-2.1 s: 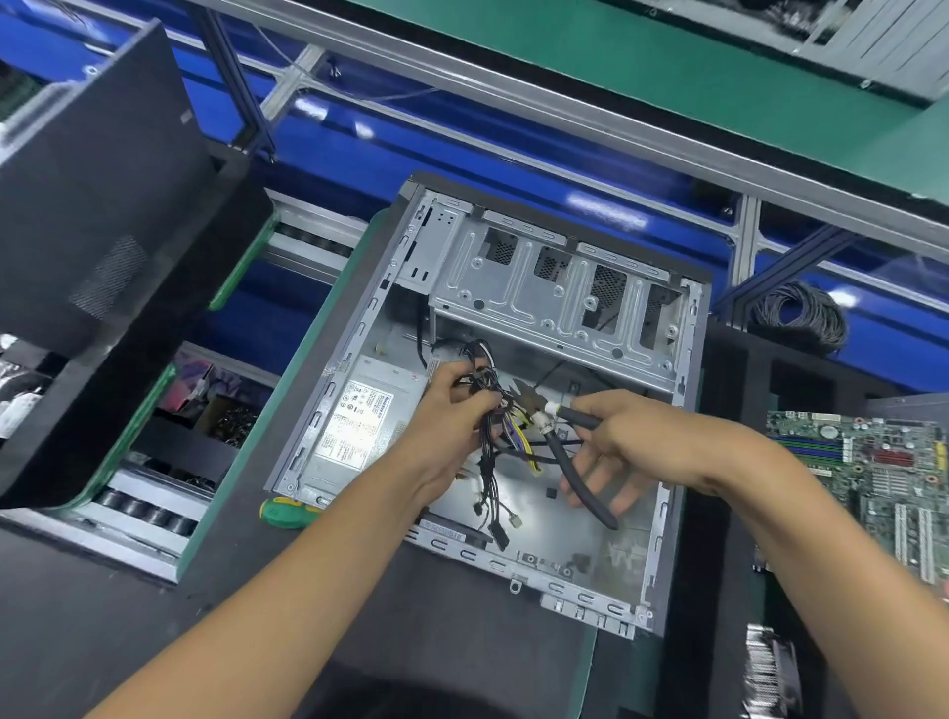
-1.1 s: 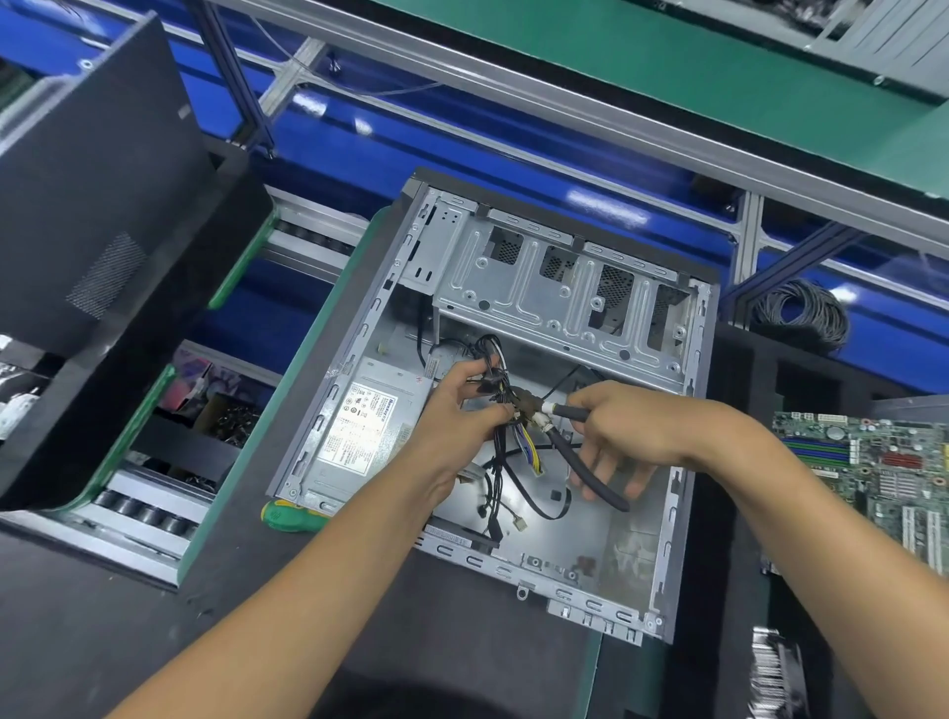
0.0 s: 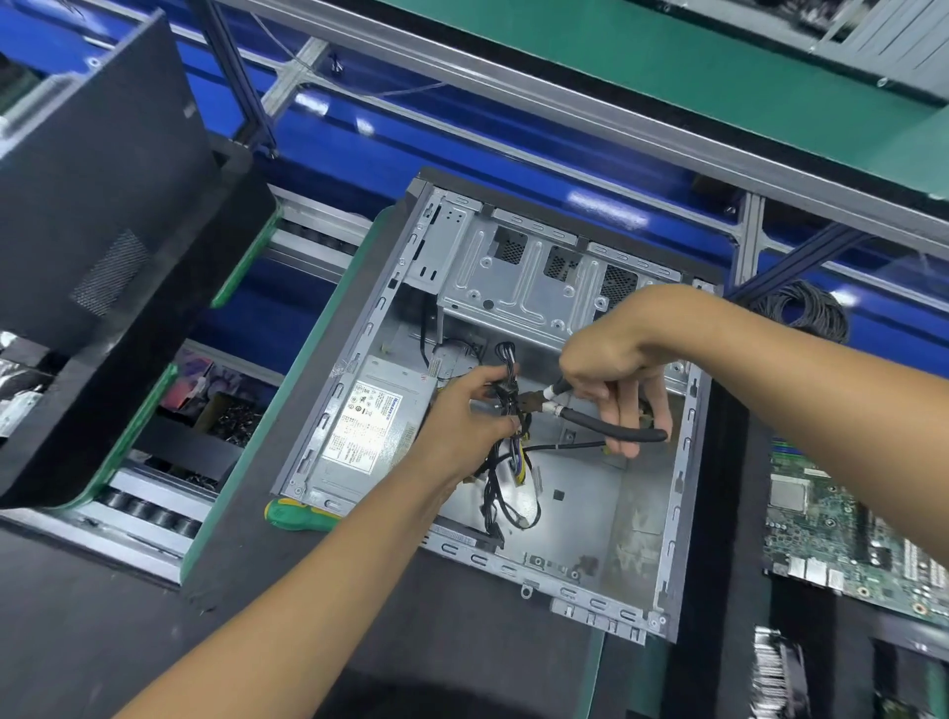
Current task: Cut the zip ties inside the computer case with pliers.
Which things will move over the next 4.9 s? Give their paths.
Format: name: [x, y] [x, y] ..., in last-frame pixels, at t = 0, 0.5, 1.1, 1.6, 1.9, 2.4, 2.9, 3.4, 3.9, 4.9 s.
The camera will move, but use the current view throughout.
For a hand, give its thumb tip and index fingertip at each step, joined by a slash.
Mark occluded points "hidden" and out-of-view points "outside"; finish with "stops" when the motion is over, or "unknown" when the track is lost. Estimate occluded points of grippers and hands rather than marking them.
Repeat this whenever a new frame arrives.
black-handled cutting pliers: [571, 406] [568, 405] [575, 416] [576, 428] [590, 446] [586, 426] [581, 421] [577, 416] [571, 405] [568, 411]
right hand: [608, 385]/[588, 399] [592, 388]/[594, 409] [574, 408]/[593, 435] [572, 412]/[596, 446] [583, 425]/[614, 451] [622, 422]/[592, 439] [616, 416]/[594, 448] [608, 412]/[594, 442] [611, 390]/[603, 419] [562, 400]/[596, 429]

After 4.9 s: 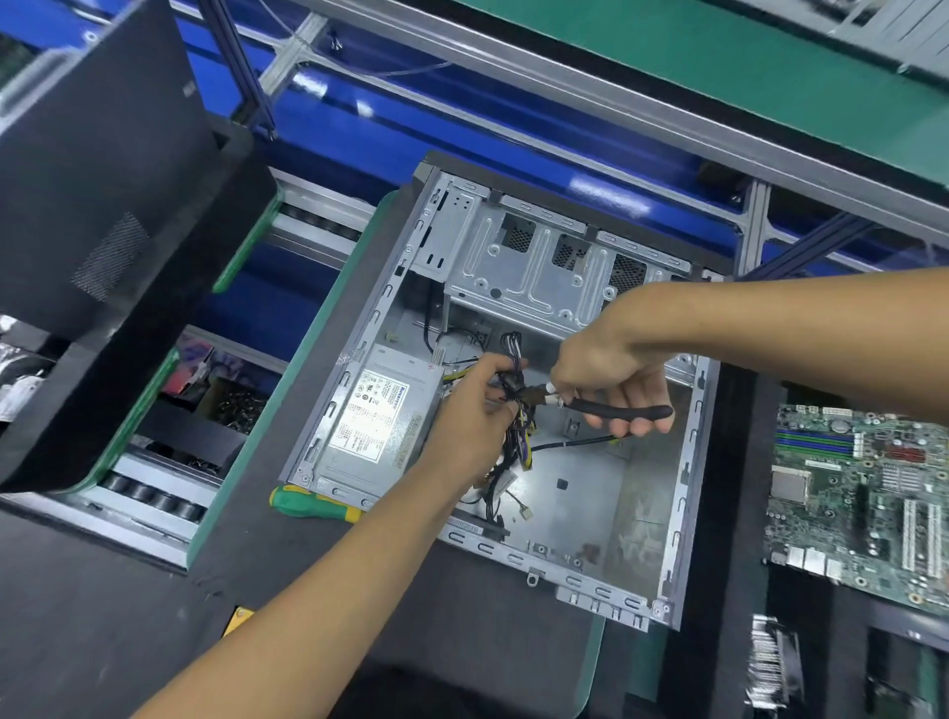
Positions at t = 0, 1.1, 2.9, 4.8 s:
left hand: [511, 405]/[526, 367] [511, 395]/[516, 358] [516, 400]/[518, 364] [535, 398]/[519, 362]
right hand: [569, 391]/[604, 420] [622, 399]/[618, 427] [648, 369]/[624, 416] [568, 374]/[612, 407]

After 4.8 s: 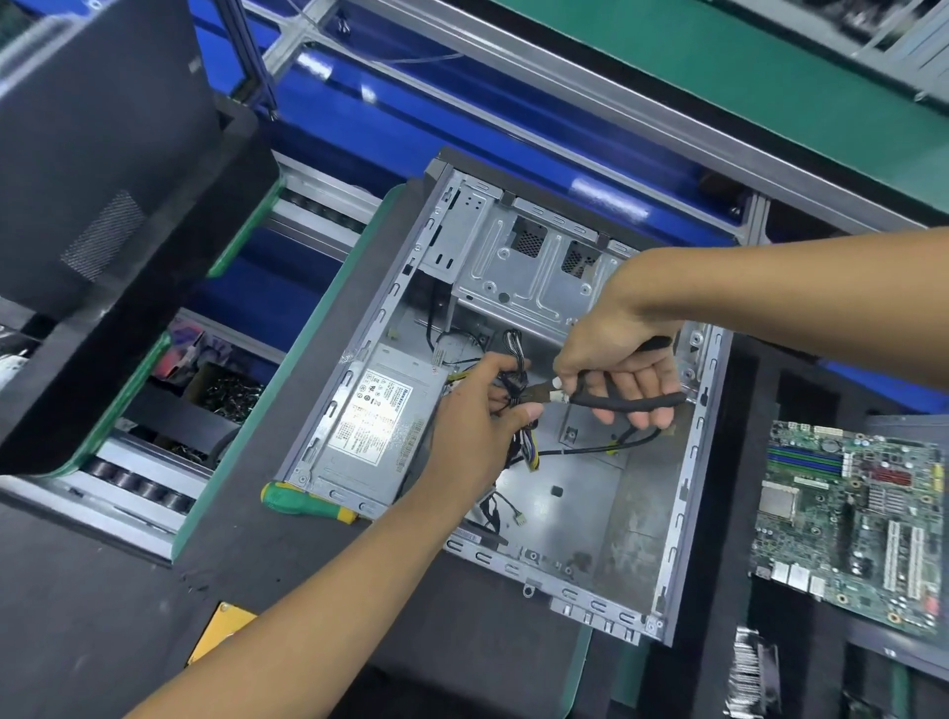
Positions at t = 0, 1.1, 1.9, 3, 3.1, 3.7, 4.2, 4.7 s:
black-handled cutting pliers: [581, 396] [580, 424] [581, 451] [565, 448] [567, 444] [565, 447] [564, 448] [578, 441]
left hand: [538, 406]/[524, 370] [534, 414]/[526, 362] [527, 401]/[519, 357] [510, 398]/[513, 365] [515, 390]/[512, 363] [513, 395]/[515, 371] [512, 400]/[515, 374] [504, 393]/[515, 372]
right hand: [573, 384]/[615, 420] [576, 413]/[592, 453] [594, 466]/[582, 481] [594, 474]/[564, 471] [598, 474]/[567, 470] [595, 473]/[566, 471] [596, 470]/[565, 480] [606, 467]/[579, 466]

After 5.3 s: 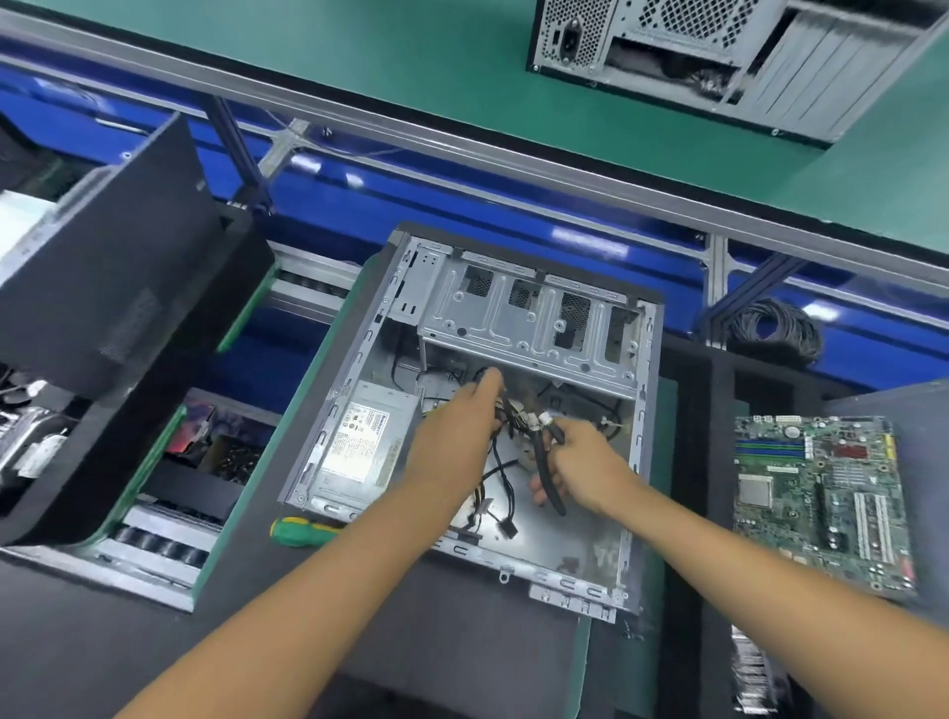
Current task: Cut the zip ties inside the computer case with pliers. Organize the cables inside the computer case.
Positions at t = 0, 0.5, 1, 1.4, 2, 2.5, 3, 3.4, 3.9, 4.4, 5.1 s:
black-handled cutting pliers: [546, 442] [486, 440] [379, 586] [383, 576] [392, 584] stops
bundle of black and yellow power cables: [506, 430] [457, 420] [480, 437] [480, 437] [480, 437] [498, 433] [499, 415] [476, 448] [484, 413] [474, 400] [462, 368]
left hand: [474, 429]/[496, 402] [459, 414]/[448, 412] [298, 536]/[296, 526] [302, 609]/[299, 595] [456, 646]/[476, 657] [432, 437]/[448, 430] [445, 413]/[458, 381] [441, 421]/[447, 420] [478, 425]/[468, 416] [460, 389]/[479, 398] [441, 372]/[457, 371]
right hand: [554, 457]/[532, 454] [490, 467]/[466, 447] [382, 627]/[399, 580] [373, 618]/[394, 565] [632, 662]/[619, 675] [675, 492]/[657, 483] [581, 428]/[623, 397] [586, 423]/[620, 399] [589, 427]/[613, 402] [518, 476]/[520, 483] [513, 420]/[521, 436]

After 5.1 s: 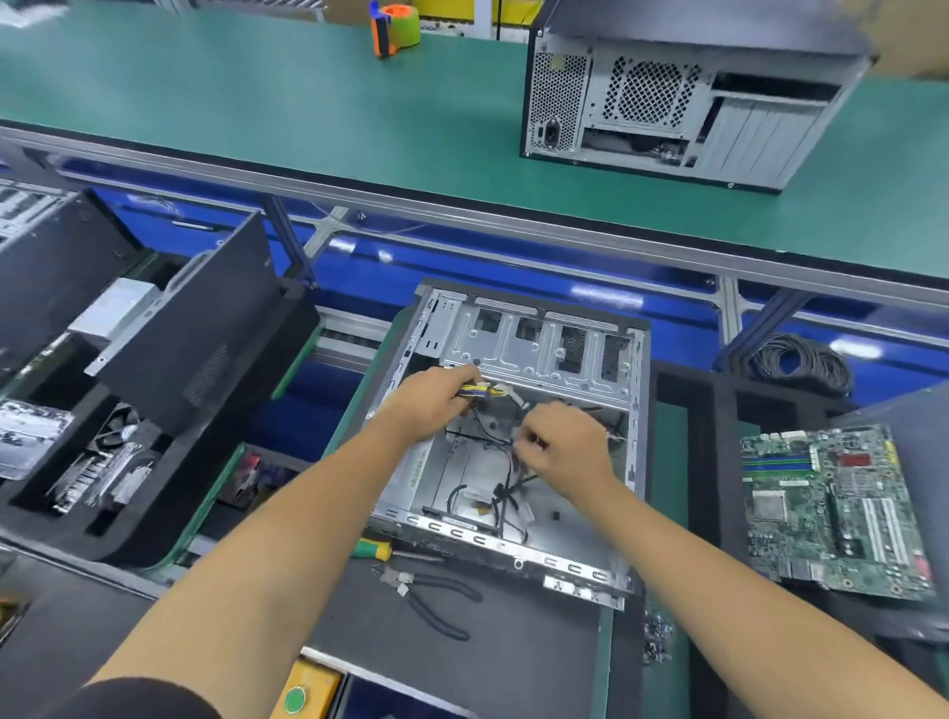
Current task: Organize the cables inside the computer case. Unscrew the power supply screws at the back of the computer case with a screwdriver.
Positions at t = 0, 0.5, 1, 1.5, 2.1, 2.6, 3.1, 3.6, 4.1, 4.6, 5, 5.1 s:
bundle of black and yellow power cables: [477, 393] [488, 408] [483, 413] [480, 416] [482, 414] [483, 415] [493, 420] [479, 428] stops
loose black cable: [517, 452] [632, 372] [808, 488] [745, 572] [771, 565] [749, 543] [765, 555] stops
green and yellow screwdriver: [377, 550] [377, 550] [377, 550] [377, 550] [377, 550] [377, 550] [377, 550] [377, 550] [372, 554] [327, 580] [330, 592] [327, 595]
left hand: [459, 396]/[472, 394] [485, 416]/[487, 406] [484, 422]/[507, 398] [478, 408]/[485, 406] [479, 405]/[485, 408] [475, 404]/[481, 410] [480, 409]/[479, 403] [420, 615]/[424, 577] [345, 556]/[382, 531] [330, 597]/[343, 554] [336, 598]/[354, 563] [334, 597]/[354, 564]
right hand: [519, 428]/[527, 442] [677, 357]/[677, 355] [833, 524]/[835, 505] [822, 549]/[818, 524] [819, 537]/[782, 513] [751, 542]/[763, 518] [589, 446]/[578, 443] [480, 559]/[489, 526] [487, 549]/[486, 517] [448, 547]/[418, 467] [450, 541]/[393, 477] [450, 542]/[394, 478]

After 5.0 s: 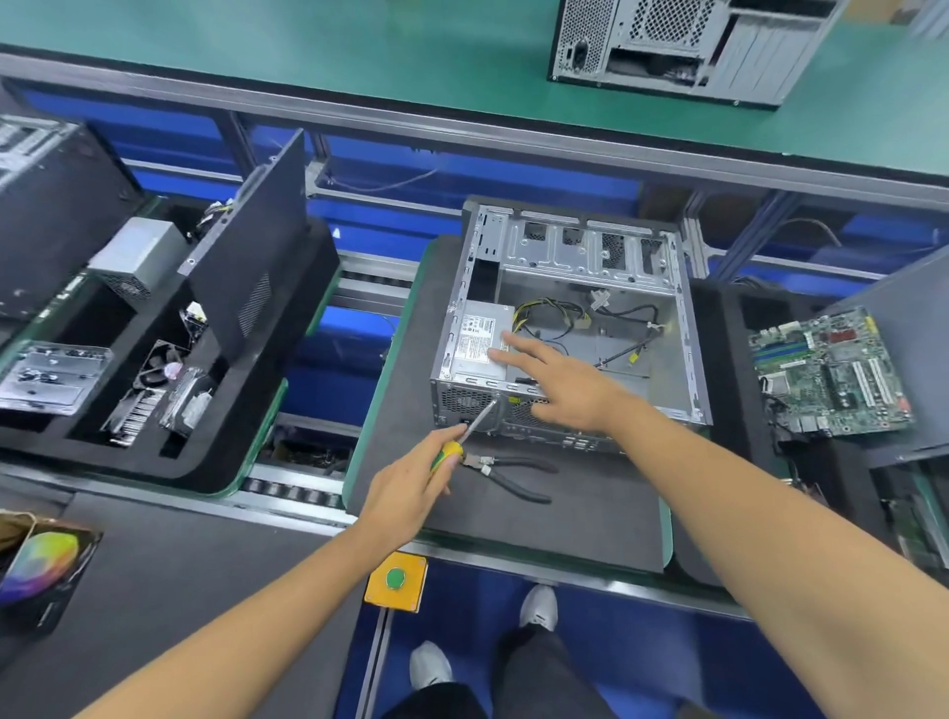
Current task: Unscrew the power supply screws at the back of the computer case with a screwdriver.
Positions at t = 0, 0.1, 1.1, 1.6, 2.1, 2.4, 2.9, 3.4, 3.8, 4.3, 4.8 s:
green and yellow screwdriver: [451, 449] [450, 450] [479, 475] [482, 469] [487, 473] [484, 469] [485, 473] [487, 474] [479, 468] [486, 478] [490, 471]
left hand: [455, 456]/[464, 429] [453, 455]/[467, 426] [476, 458]/[475, 465] [503, 459]/[478, 479] [477, 446]/[507, 475] [507, 457]/[481, 474] [501, 445]/[498, 465] [485, 445]/[509, 467] [500, 447]/[478, 471] [496, 437]/[488, 462] [478, 440]/[496, 450]
right hand: [541, 407]/[489, 353] [540, 409]/[490, 354] [540, 407]/[488, 355] [540, 409]/[488, 356] [541, 411]/[488, 356] [543, 411]/[488, 356] [542, 410]/[487, 357] [541, 411]/[487, 357] [542, 410]/[489, 357] [542, 409]/[489, 358] [521, 420]/[527, 379]

